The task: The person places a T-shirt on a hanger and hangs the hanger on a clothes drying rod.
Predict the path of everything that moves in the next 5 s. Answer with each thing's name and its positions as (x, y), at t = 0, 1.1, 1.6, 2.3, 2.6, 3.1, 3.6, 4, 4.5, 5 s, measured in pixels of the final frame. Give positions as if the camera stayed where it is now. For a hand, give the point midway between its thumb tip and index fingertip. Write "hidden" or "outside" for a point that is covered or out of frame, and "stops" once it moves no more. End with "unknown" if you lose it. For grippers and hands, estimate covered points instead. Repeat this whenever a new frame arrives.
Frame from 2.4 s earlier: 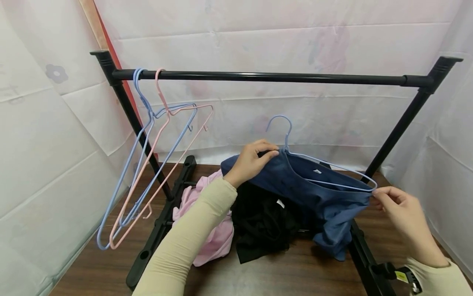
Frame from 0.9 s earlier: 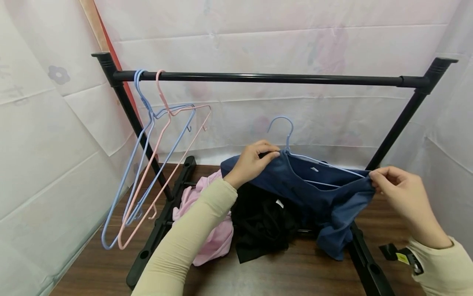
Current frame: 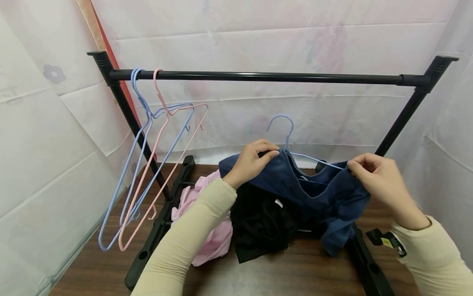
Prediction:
light blue hanger: (288, 157) (291, 157) (289, 156) (288, 155) (288, 153) (291, 154) (291, 155) (295, 152) (302, 150) (304, 148)
left hand: (274, 152) (276, 154) (274, 153) (273, 152) (273, 151) (276, 153) (276, 153) (270, 152) (263, 151) (257, 151)
right hand: (345, 166) (321, 166) (348, 165) (361, 179) (361, 175) (340, 173) (332, 169) (337, 168) (347, 166) (350, 166)

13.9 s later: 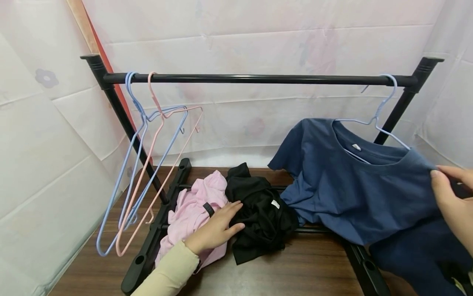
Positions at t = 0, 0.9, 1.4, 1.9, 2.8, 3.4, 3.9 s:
right hand: (436, 167) (428, 161) (359, 147) (282, 136) (203, 152) (163, 157) (149, 161)

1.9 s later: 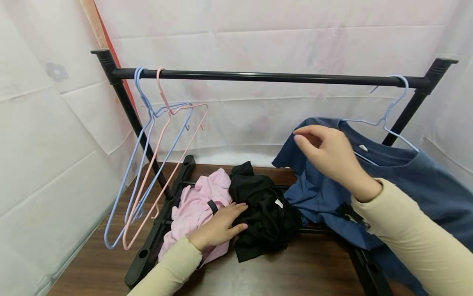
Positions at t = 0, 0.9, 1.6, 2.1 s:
right hand: (289, 135) (209, 149) (169, 153) (156, 157)

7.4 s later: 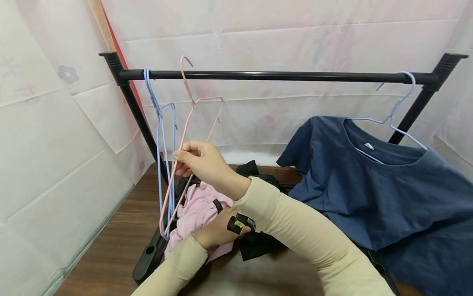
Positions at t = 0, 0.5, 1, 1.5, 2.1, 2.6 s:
pink hanger: (189, 123) (199, 123) (207, 125) (220, 123) (233, 129) (249, 139)
right hand: (167, 159) (186, 154) (202, 149) (222, 146) (241, 154) (261, 167)

